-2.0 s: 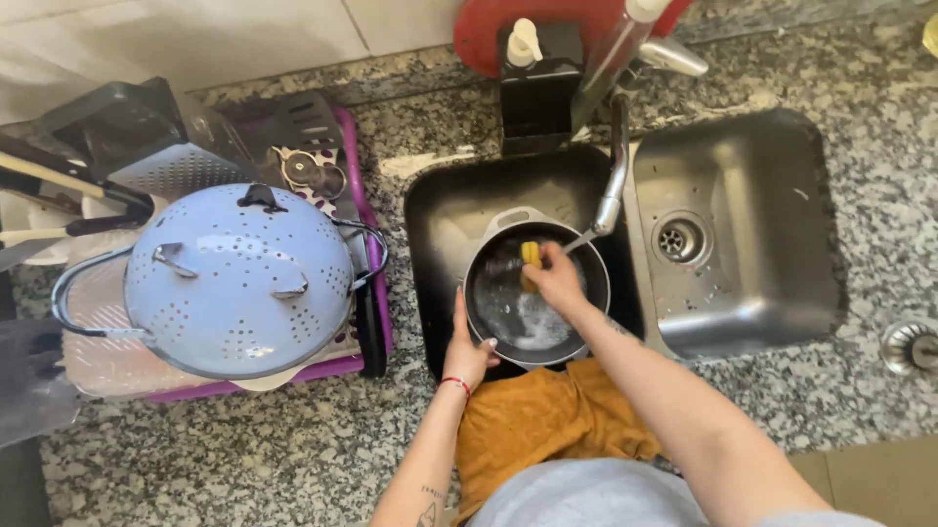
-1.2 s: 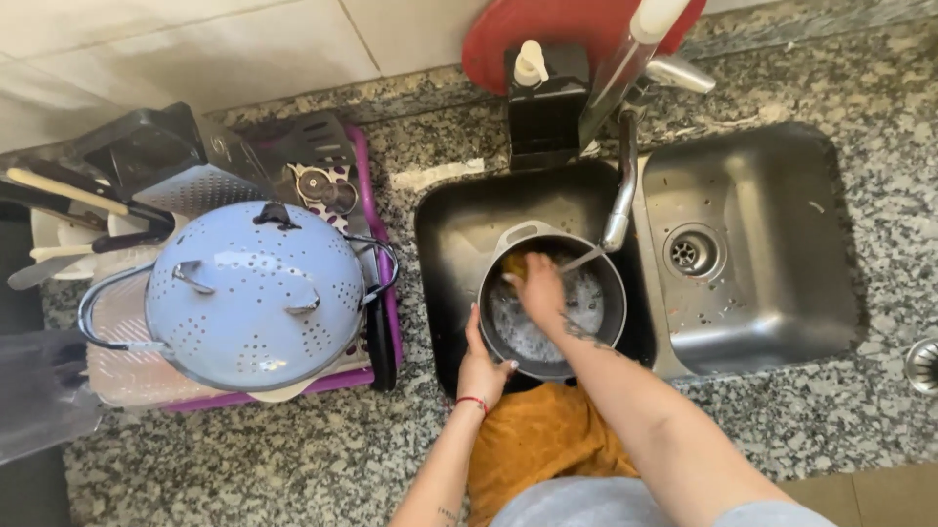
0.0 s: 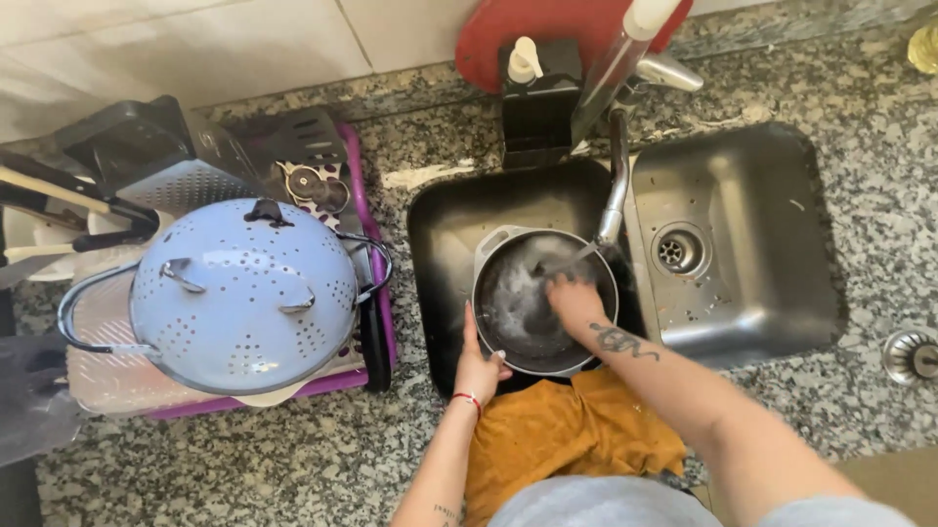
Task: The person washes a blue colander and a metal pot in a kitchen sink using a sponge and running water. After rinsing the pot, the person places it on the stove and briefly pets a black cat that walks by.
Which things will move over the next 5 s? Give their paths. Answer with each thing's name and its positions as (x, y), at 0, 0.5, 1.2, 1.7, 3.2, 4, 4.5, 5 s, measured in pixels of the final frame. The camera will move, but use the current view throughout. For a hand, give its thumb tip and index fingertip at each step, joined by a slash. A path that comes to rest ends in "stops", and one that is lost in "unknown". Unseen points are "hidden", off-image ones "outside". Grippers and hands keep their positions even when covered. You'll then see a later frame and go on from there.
yellow sponge: (521, 281) (552, 285) (538, 291) (537, 258) hidden hidden hidden hidden
right hand: (560, 291)/(555, 285) (554, 286)/(552, 287) (554, 292)/(551, 294) (542, 256)/(539, 255) (510, 326)/(513, 332) (529, 334)/(530, 339) (510, 277)/(507, 276) (537, 326)/(534, 332)

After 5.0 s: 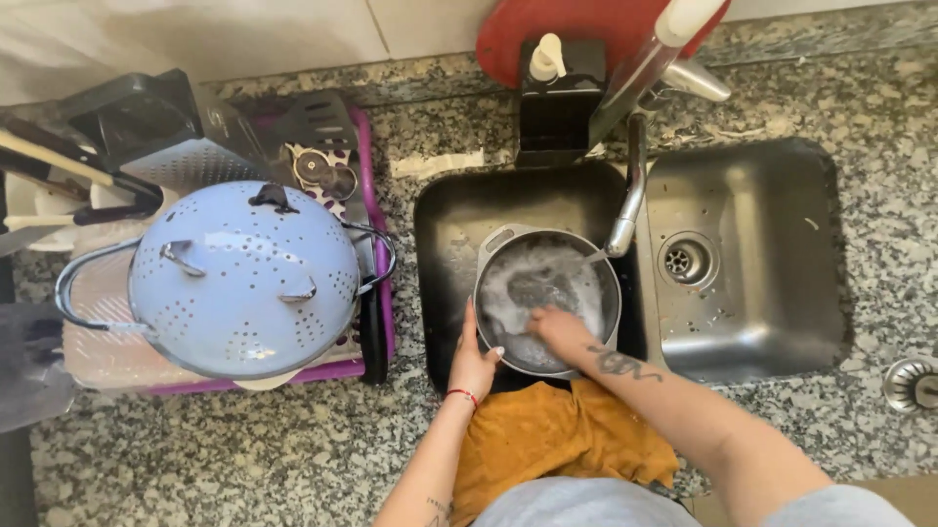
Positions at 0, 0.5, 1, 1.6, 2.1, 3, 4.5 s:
left hand: (501, 348)/(470, 299) (503, 348)/(469, 298) (502, 349)/(468, 298) (497, 351)/(470, 299) (503, 284)/(494, 236) (471, 322)/(457, 308) (489, 326)/(468, 283)
right hand: (539, 327)/(535, 333) (533, 296)/(530, 296) (509, 291)/(511, 294) (534, 333)/(532, 334) (578, 329)/(577, 327) (494, 335)/(492, 325) (573, 298)/(568, 292)

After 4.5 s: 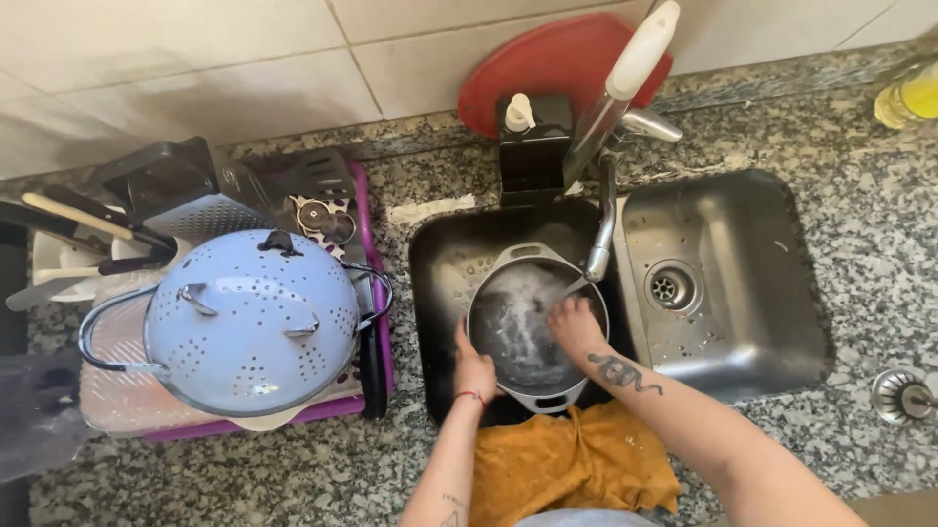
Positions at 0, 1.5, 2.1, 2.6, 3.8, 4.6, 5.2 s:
left hand: (481, 357)/(460, 316) (486, 366)/(461, 342) stops
right hand: (563, 327)/(558, 322) (520, 365)/(517, 363) (552, 293)/(547, 285) (503, 344)/(501, 348) (547, 354)/(551, 356) (524, 354)/(525, 360) (508, 313)/(499, 308)

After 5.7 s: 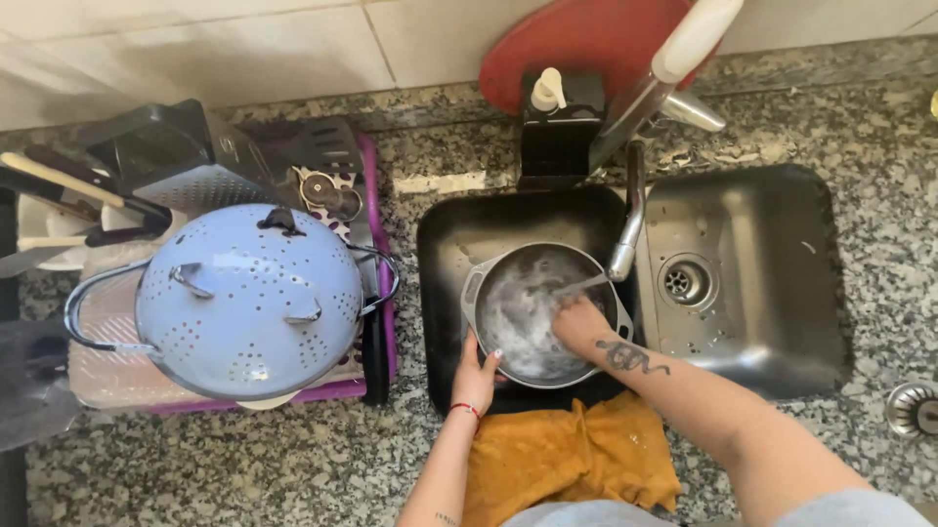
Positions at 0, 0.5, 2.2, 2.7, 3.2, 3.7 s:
gray two-handled metal pot: (545, 315) (543, 318) (545, 319) (543, 320) (532, 324) (532, 335)
yellow sponge: hidden hidden hidden (491, 289) (530, 365) hidden
left hand: (494, 353)/(471, 325) (494, 354)/(468, 328) (498, 364)/(469, 334) (519, 389)/(477, 358) (469, 308)/(468, 272) (470, 348)/(459, 305)
right hand: (564, 329)/(566, 330) (505, 336)/(499, 332) (521, 268)/(540, 268) (490, 298)/(490, 282) (537, 365)/(528, 360) (534, 357)/(536, 359)

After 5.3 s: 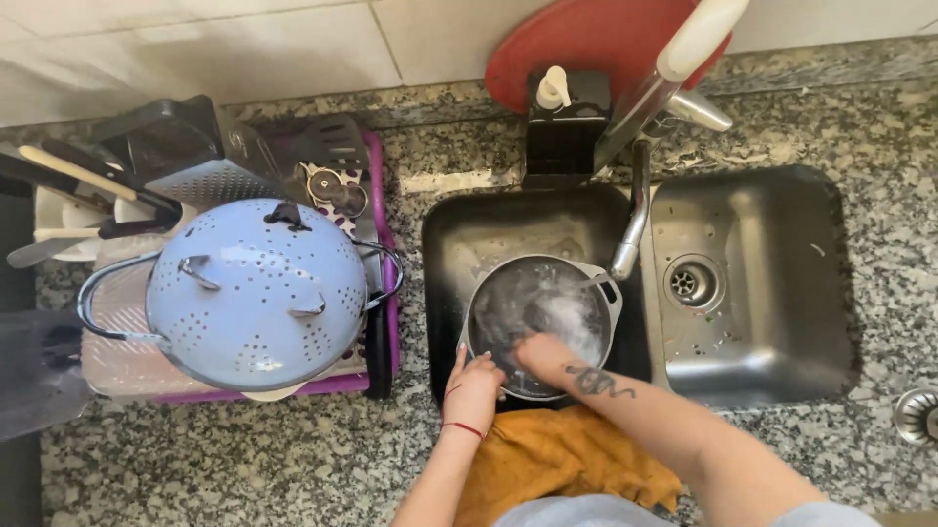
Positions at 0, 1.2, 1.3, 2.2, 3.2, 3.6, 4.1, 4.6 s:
left hand: (502, 390)/(501, 387) (491, 372)/(487, 355) (487, 366)/(482, 348) (507, 388)/(485, 361) (506, 392)/(489, 363) (505, 391)/(490, 359) (506, 395)/(487, 369) (505, 393)/(486, 370)
right hand: (524, 356)/(528, 358) (558, 348)/(559, 346) (541, 342)/(542, 343) (552, 347)/(552, 349) (521, 353)/(518, 355) (507, 296)/(502, 297) (541, 356)/(531, 358) (511, 311)/(507, 314)

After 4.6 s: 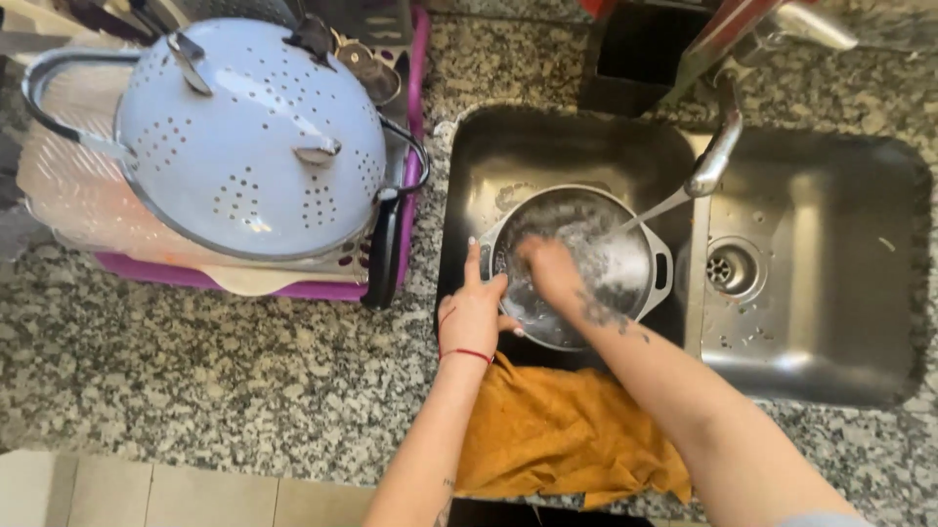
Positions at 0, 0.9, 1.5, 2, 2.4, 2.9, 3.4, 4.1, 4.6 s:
right hand: (530, 263)/(524, 266) (546, 293)/(540, 295) (560, 250)/(557, 253) (587, 230)/(586, 233) (529, 287)/(528, 288) (589, 247)/(591, 254) (574, 313)/(581, 311) (573, 225)/(578, 230) (597, 254)/(596, 256)

